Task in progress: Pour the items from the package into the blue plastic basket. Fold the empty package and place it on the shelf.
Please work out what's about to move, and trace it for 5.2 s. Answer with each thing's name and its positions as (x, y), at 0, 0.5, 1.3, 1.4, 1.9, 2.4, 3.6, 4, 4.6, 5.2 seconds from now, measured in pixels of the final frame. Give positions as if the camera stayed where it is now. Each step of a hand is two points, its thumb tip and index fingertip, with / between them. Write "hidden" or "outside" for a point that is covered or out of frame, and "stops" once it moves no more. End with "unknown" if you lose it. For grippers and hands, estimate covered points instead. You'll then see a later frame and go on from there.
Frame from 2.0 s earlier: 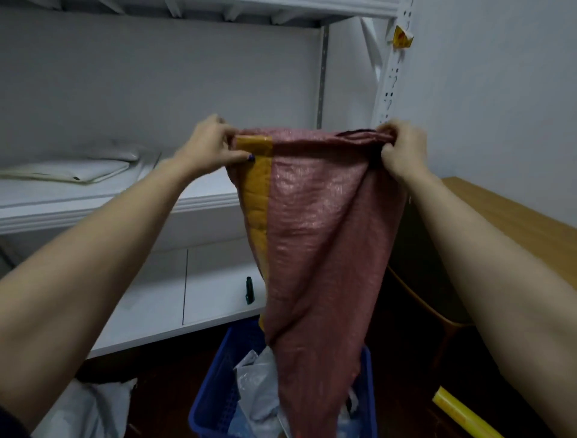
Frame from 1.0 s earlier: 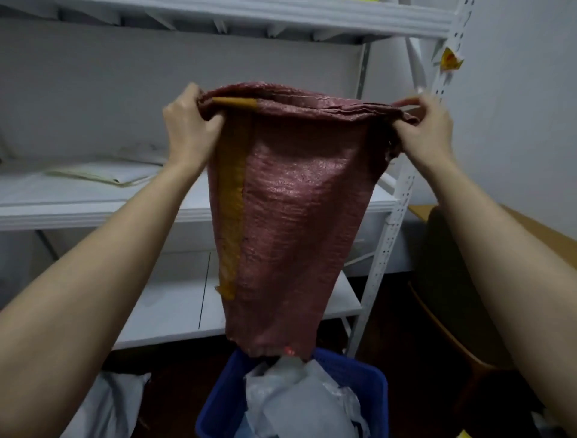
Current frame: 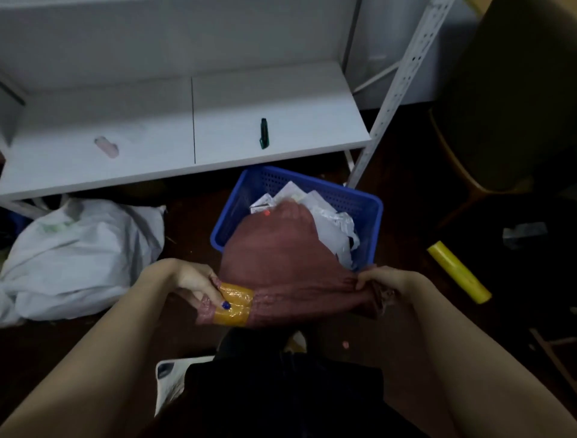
red woven sack with yellow tape: (284, 271) (279, 259) (273, 235) (275, 241) (281, 256) (276, 250) (222, 158) (197, 78) (210, 126) (198, 90)
left hand: (225, 315)/(222, 306) (220, 259)/(219, 254) (229, 202)/(220, 196) (232, 218)/(223, 216) (241, 240)/(227, 239) (233, 235)/(233, 232) (138, 122)/(137, 128) (122, 87)/(115, 84) (175, 140)/(173, 137) (144, 159)/(147, 159)
right hand: (354, 289)/(351, 283) (326, 244)/(332, 245) (291, 189)/(303, 179) (293, 205)/(304, 200) (292, 230)/(301, 240) (296, 231)/(301, 234) (246, 102)/(247, 105) (227, 80)/(235, 83) (203, 126)/(206, 136) (188, 108)/(191, 113)

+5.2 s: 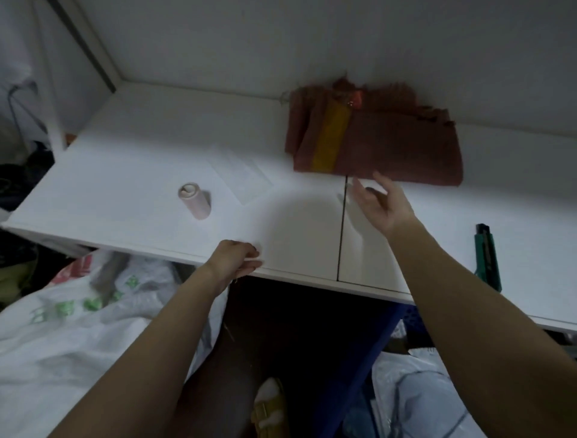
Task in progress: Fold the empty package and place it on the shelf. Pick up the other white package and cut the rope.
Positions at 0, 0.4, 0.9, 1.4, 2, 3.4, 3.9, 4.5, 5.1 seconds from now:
white tied woven sack: (81, 339) (81, 339) (81, 339) (81, 339) (81, 339) (116, 305) (110, 312) (116, 330) (151, 310)
left hand: (253, 249)/(257, 250) (229, 323)/(234, 325) (230, 422)/(235, 425) (290, 361)/(296, 368) (289, 339)/(294, 343) outside (16, 428)/(18, 394) (156, 422)/(173, 401) (172, 430)/(196, 402)
right hand: (367, 175)/(360, 180) (354, 274)/(349, 272) (396, 395)/(386, 387) (368, 372)/(361, 365) (380, 388)/(372, 388) (100, 402)/(101, 392) outside outside/(76, 406) (186, 355)/(186, 364)

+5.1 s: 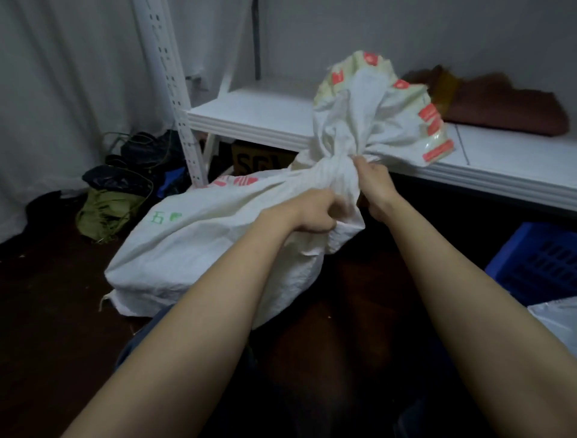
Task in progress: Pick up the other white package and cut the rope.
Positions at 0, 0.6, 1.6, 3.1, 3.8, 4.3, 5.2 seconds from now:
white tied woven sack: (248, 230) (372, 245) (376, 261) (381, 271) (391, 265) (377, 273) (360, 272)
green utility knife: outside outside outside outside outside (535, 155) (434, 180)
left hand: (329, 218)/(347, 210) (397, 184)/(391, 142) (404, 166)/(401, 127) (446, 196)/(435, 169) (453, 204)/(446, 174) (404, 183)/(386, 153) (366, 165)/(336, 137)
right hand: (352, 156)/(344, 174) (552, 16)/(556, 39) (403, 153)/(421, 159) (533, 166)/(511, 188) outside (516, 161)/(507, 164) (424, 175)/(422, 178)

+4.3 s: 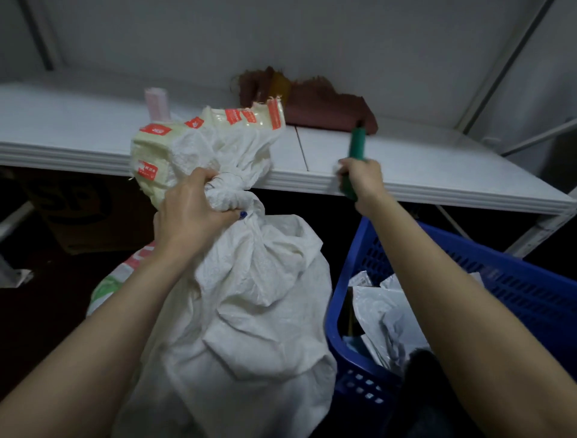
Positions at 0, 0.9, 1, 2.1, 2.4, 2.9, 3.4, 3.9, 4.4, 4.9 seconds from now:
white tied woven sack: (239, 312) (208, 336) (214, 345) (235, 355) (237, 351) (236, 351) (233, 355) (238, 366) stops
green utility knife: (355, 158) (258, 214) (263, 193) (279, 137) (265, 141) (260, 194) (259, 199) (277, 201) (282, 198) (282, 196)
left hand: (241, 206)/(214, 171) (176, 199)/(125, 162) (183, 199)/(136, 163) (251, 226)/(236, 171) (253, 232)/(236, 170) (250, 271)/(238, 222) (258, 270)/(264, 229) (280, 270)/(276, 251) (284, 263)/(278, 245) (283, 271)/(271, 258)
right hand: (342, 165)/(337, 169) (246, 206)/(246, 209) (248, 201)/(247, 193) (257, 189)/(277, 175) (246, 201)/(268, 188) (259, 244)/(266, 222) (264, 244)/(274, 221) (280, 245)/(289, 225) stops

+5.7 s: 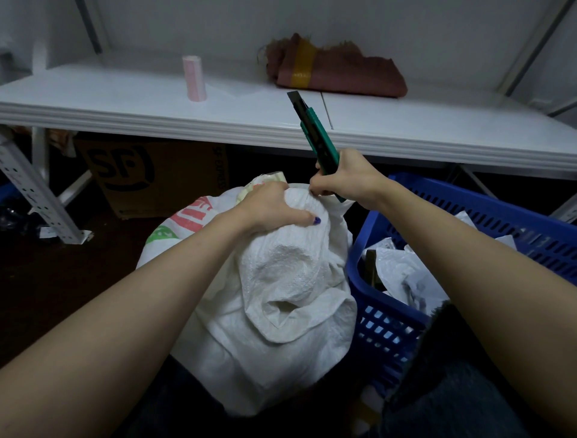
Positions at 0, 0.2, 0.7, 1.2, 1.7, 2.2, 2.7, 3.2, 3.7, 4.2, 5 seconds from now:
white tied woven sack: (268, 298) (269, 298) (267, 286) (267, 285) (266, 284) stops
green utility knife: (319, 143) (317, 140) (329, 155) (319, 183) (319, 188) (323, 197) (327, 208) (328, 194) (310, 182) (292, 174) (274, 163)
left hand: (320, 219)/(301, 207) (317, 218)/(300, 212) (289, 195)/(270, 191) (282, 189)/(263, 186) (283, 190)/(266, 182) (285, 187)/(269, 178) (286, 189)/(272, 179) (289, 188)/(280, 174) (285, 181)/(272, 179) (273, 173)/(254, 178) (260, 165)/(240, 175)
right hand: (313, 192)/(319, 177) (311, 188)/(318, 173) (323, 157)/(335, 179) (314, 197)/(330, 195) (313, 200)/(324, 201) (308, 211)/(311, 205) (298, 199)/(311, 212) (302, 191)/(321, 207) (293, 182)/(312, 198) (278, 176)/(298, 176) (263, 166)/(283, 169)

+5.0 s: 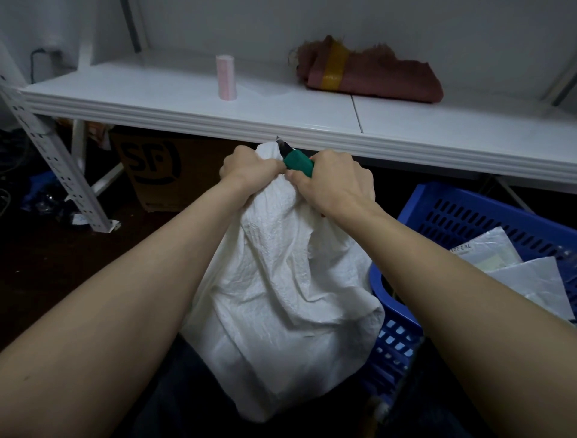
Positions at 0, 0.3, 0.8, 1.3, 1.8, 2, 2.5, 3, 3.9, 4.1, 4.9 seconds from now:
white tied woven sack: (281, 284) (282, 286) (276, 282) (280, 281) (279, 286) (279, 281) (281, 281) (276, 277) (277, 280) (275, 278) (271, 271)
green utility knife: (301, 163) (302, 165) (317, 174) (296, 156) (297, 165) (290, 161) (287, 166) (284, 180) (294, 170) (298, 177) (318, 187)
left hand: (287, 165)/(266, 174) (286, 168)/(268, 175) (293, 170)/(269, 176) (275, 154)/(250, 163) (288, 173)/(252, 174) (282, 169)/(248, 170) (268, 161)/(247, 166) (260, 147)/(244, 157) (280, 166)/(245, 171) (274, 170)/(242, 174) (275, 192)/(261, 179)
right hand: (290, 166)/(309, 170) (292, 166)/(314, 170) (298, 169)/(316, 186) (282, 156)/(307, 173) (285, 167)/(310, 184) (281, 165)/(306, 181) (270, 156)/(286, 177) (258, 154)/(267, 174) (274, 164)/(289, 183) (274, 167)/(289, 188) (305, 191)/(328, 207)

